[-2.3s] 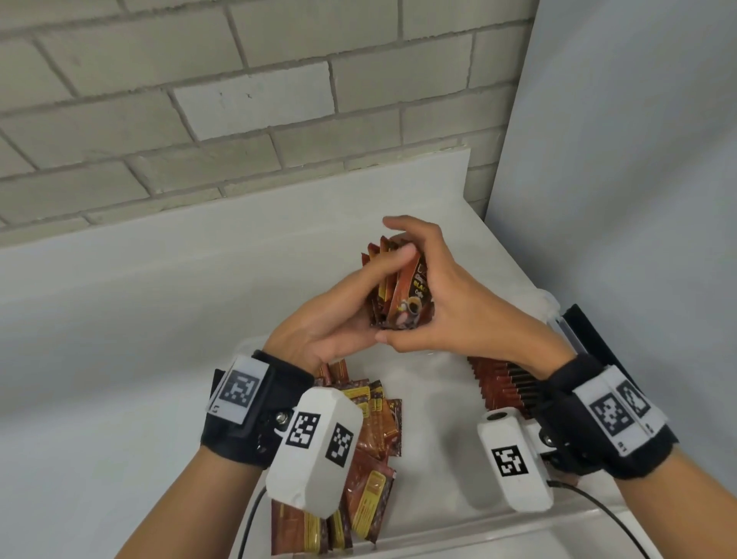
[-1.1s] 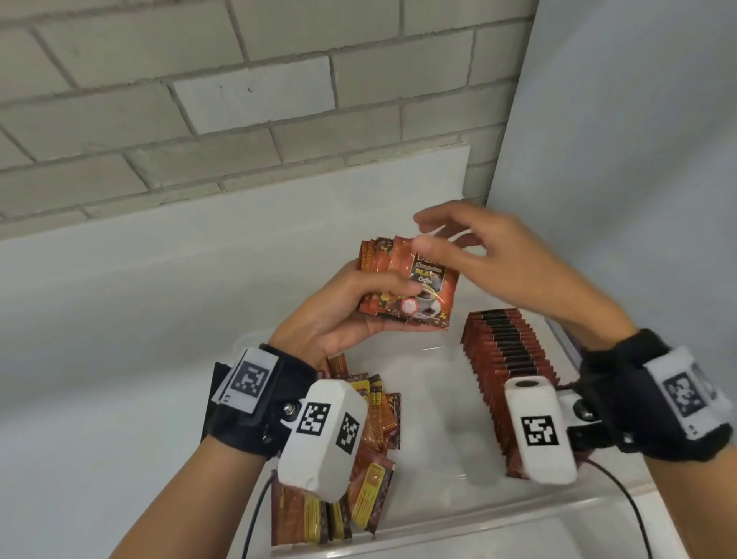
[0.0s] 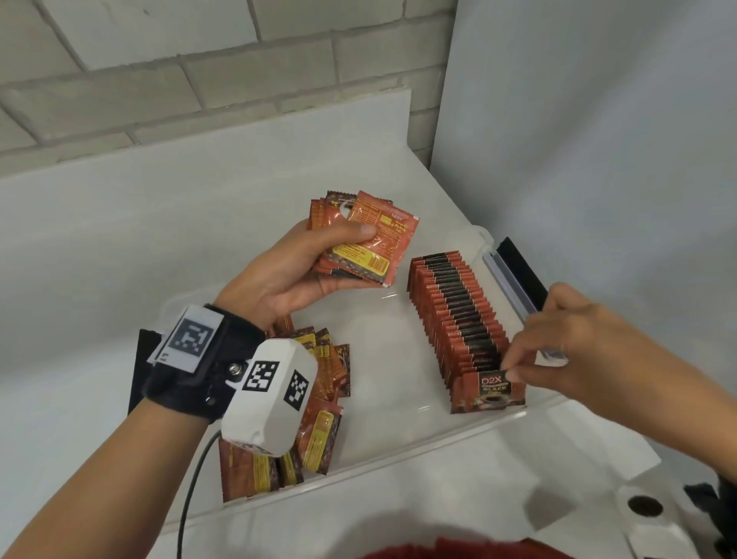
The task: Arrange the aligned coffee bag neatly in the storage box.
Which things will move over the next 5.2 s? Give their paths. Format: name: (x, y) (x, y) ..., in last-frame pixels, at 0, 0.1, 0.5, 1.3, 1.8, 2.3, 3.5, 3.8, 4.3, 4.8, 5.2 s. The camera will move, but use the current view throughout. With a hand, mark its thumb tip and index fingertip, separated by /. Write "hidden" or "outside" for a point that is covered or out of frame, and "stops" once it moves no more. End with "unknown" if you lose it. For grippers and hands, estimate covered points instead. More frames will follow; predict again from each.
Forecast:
red coffee sachet: (375, 239) (378, 239) (384, 246) (403, 221) (389, 238) (420, 225) (506, 398) (510, 405) stops
red coffee sachet: hidden hidden hidden (365, 251) (339, 232) (356, 228) (364, 233) (372, 233) (386, 233) (408, 247) (407, 234)
left hand: (376, 232)/(383, 223) (373, 234)/(385, 222) (378, 241)/(390, 224) (373, 200)/(406, 218) (368, 225)/(384, 208) (383, 221)/(395, 204) (367, 218)/(381, 197) (377, 221)/(382, 185) (389, 238)/(394, 195) (386, 229)/(392, 189) (381, 237)/(383, 182)
right hand: (509, 392)/(501, 386) (504, 389)/(496, 384) (494, 392)/(501, 384) (441, 232)/(442, 216) (414, 285)/(412, 218) (435, 250)/(444, 248) (497, 390)/(501, 391) (423, 292)/(438, 284) (416, 253)/(417, 253) (441, 221)/(430, 223) (434, 261)/(429, 257)

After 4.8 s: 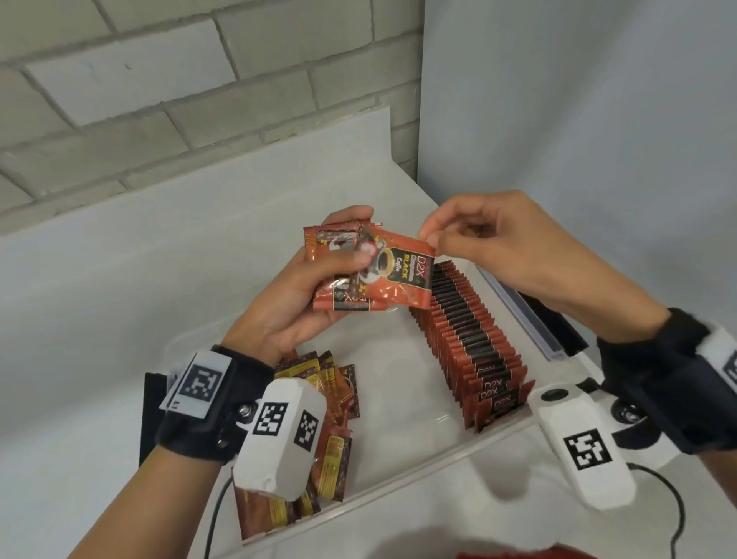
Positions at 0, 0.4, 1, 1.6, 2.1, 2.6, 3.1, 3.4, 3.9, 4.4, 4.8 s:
stack of red coffee sachets: (343, 269) (340, 261) (344, 261) (346, 263) (351, 269) (343, 266) (344, 266) (347, 269) (393, 315) (425, 382) (427, 376)
red coffee sachet: (396, 267) (394, 256) (513, 408) (509, 412) (518, 412) (518, 412) (518, 412) (518, 412) hidden hidden hidden
red coffee sachet: (343, 274) (343, 269) (349, 264) (350, 266) (370, 271) (402, 249) (400, 247) (407, 255) (524, 404) (511, 412) (513, 411)
red coffee sachet: hidden hidden hidden hidden hidden (343, 266) (344, 266) (347, 269) (393, 315) (425, 382) (427, 376)
left hand: (373, 252)/(376, 211) (370, 260)/(367, 205) (365, 247)/(368, 210) (368, 252)/(375, 213) (381, 256)/(381, 214) (383, 260)/(382, 215) (382, 274)/(386, 217) (389, 277)/(389, 220) (430, 314)/(436, 310) (460, 378)/(466, 379) (462, 375)/(475, 373)
right hand: (428, 236)/(417, 239) (425, 278)/(420, 273) (521, 392)/(505, 391) (509, 395)/(496, 400) (400, 304)/(414, 304) (425, 251)/(423, 242) (429, 231)/(423, 227) (433, 259)/(432, 249) (541, 386)/(519, 378) (508, 399)/(498, 402) (503, 395)/(510, 395)

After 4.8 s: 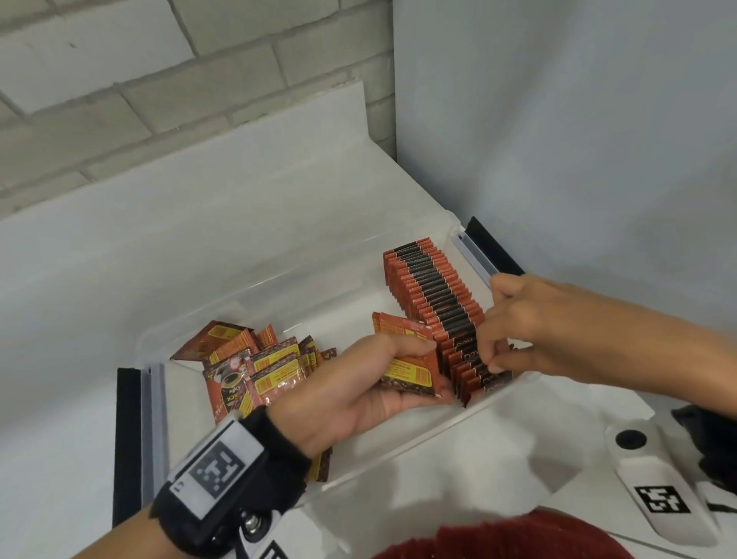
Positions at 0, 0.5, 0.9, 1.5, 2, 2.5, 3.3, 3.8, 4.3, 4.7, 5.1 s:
stack of red coffee sachets: (407, 355) (378, 334) (364, 265) (346, 251) (406, 250) (384, 218) (359, 235) (364, 236) (364, 224) (373, 243) (378, 231)
red coffee sachet: (407, 355) (377, 334) (383, 268) (379, 271) (449, 279) (469, 220) (417, 299) (418, 306) (418, 297) stops
red coffee sachet: hidden hidden hidden (340, 241) (401, 240) (383, 217) (357, 235) (363, 236) (367, 221) (405, 203) (428, 235)
red coffee sachet: hidden hidden hidden hidden hidden hidden hidden hidden hidden (376, 251) (381, 231)
left hand: (440, 352)/(454, 349) (414, 332)/(419, 325) (411, 269)/(417, 240) (382, 251)/(395, 240) (450, 257)/(457, 236) (418, 195)/(424, 188) (375, 207)/(386, 220) (384, 206)/(395, 222) (380, 199)/(391, 197) (371, 170)/(429, 201) (420, 220)/(436, 214)
right hand: (481, 369)/(487, 368) (468, 335)/(465, 339) (406, 249)/(405, 241) (418, 297)/(405, 278) (488, 325)/(478, 301) (489, 248)/(498, 245) (416, 276)/(406, 282) (417, 284)/(404, 286) (413, 229)/(412, 222) (426, 213)/(427, 203) (457, 232)/(440, 218)

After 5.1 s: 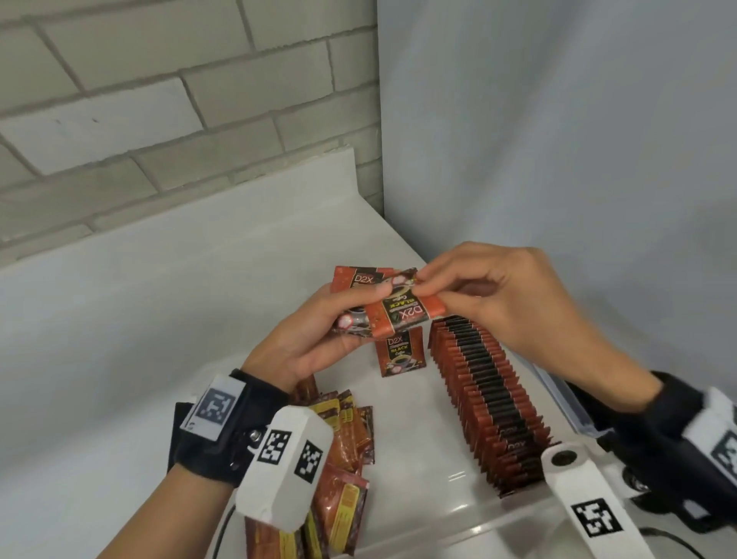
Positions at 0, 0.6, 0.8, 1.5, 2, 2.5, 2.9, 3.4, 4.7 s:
stack of red coffee sachets: (359, 297) (337, 275) (337, 276) (351, 283) (355, 276) (360, 282) (347, 274) (376, 281) (399, 350)
red coffee sachet: (402, 304) (390, 270) (394, 265) (398, 357) (399, 356) (397, 358) (397, 358) (397, 358) hidden
red coffee sachet: (362, 297) (342, 277) (342, 279) (357, 287) (365, 277) (381, 287) (394, 293) (419, 209) (399, 350)
left hand: (395, 291)/(412, 282) (375, 272)/(387, 250) (371, 260)/(380, 247) (362, 272)/(376, 254) (376, 275)/(381, 258) (389, 286)/(393, 263) (379, 264)/(393, 262) (396, 299)/(405, 283) (400, 312)/(391, 298)
right hand: (429, 299)/(413, 287) (409, 297)/(410, 295) (423, 274)/(430, 267) (400, 337)/(389, 336) (406, 337)/(395, 331) (401, 272)/(400, 257) (398, 276)/(390, 264) (435, 195)/(433, 187) (409, 322)/(403, 316)

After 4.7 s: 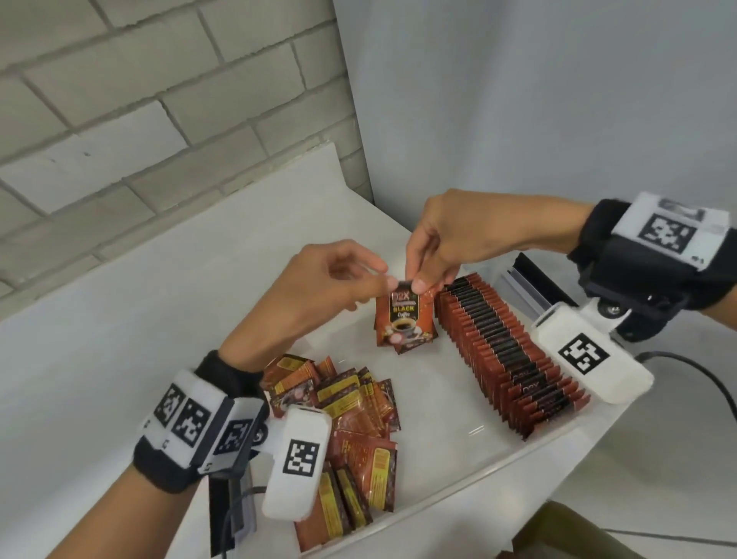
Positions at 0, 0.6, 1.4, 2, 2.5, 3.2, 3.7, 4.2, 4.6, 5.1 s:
stack of red coffee sachets: (405, 317) (412, 331) (407, 317) (406, 322) (412, 326) stops
red coffee sachet: (405, 317) (412, 331) (409, 322) (407, 326) (414, 327) stops
bunch of orange-red coffee sachets: (322, 386) (322, 386) (322, 386) (322, 386) (317, 385) (317, 394) (293, 361) (367, 291) (414, 259) (413, 252)
left hand: (399, 278)/(389, 269) (386, 353)/(389, 349) (404, 361)/(425, 335) (404, 352)/(424, 338) (288, 352)/(295, 359) (306, 385)/(325, 368) (276, 356)/(265, 343) (348, 255)/(357, 252) (415, 240)/(432, 241) (397, 242)/(418, 238)
right hand: (409, 288)/(403, 283) (414, 317)/(413, 312) (431, 348)/(439, 357) (421, 348)/(442, 352) (346, 411)/(339, 359) (339, 419)/(345, 383) (322, 364)/(324, 353) (377, 274)/(369, 264) (432, 250)/(421, 232) (466, 232)/(452, 233)

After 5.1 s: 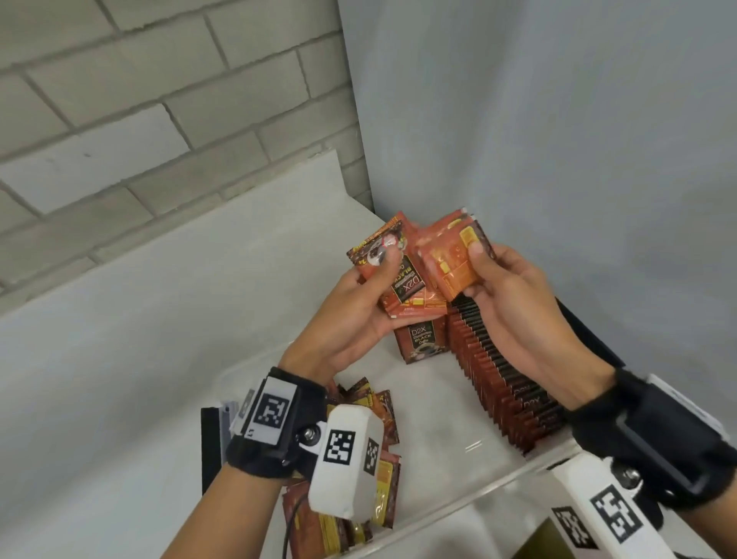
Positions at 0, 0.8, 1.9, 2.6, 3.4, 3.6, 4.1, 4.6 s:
bunch of orange-red coffee sachets: (420, 265) (420, 277) (421, 273) (409, 288) (415, 300) (420, 310) (414, 321) (417, 320)
left hand: (401, 253)/(422, 249) (392, 255)/(417, 243) (422, 282)/(417, 229) (430, 271)/(449, 263) (438, 332)/(460, 306) (441, 320)/(456, 305) (410, 261)/(446, 300) (444, 318)/(431, 283)
right hand: (470, 245)/(455, 244) (443, 259)/(451, 238) (445, 264)/(434, 251) (432, 277)/(410, 262) (397, 366)/(367, 292) (384, 363)/(375, 292) (373, 373)/(387, 277) (376, 367)/(388, 277)

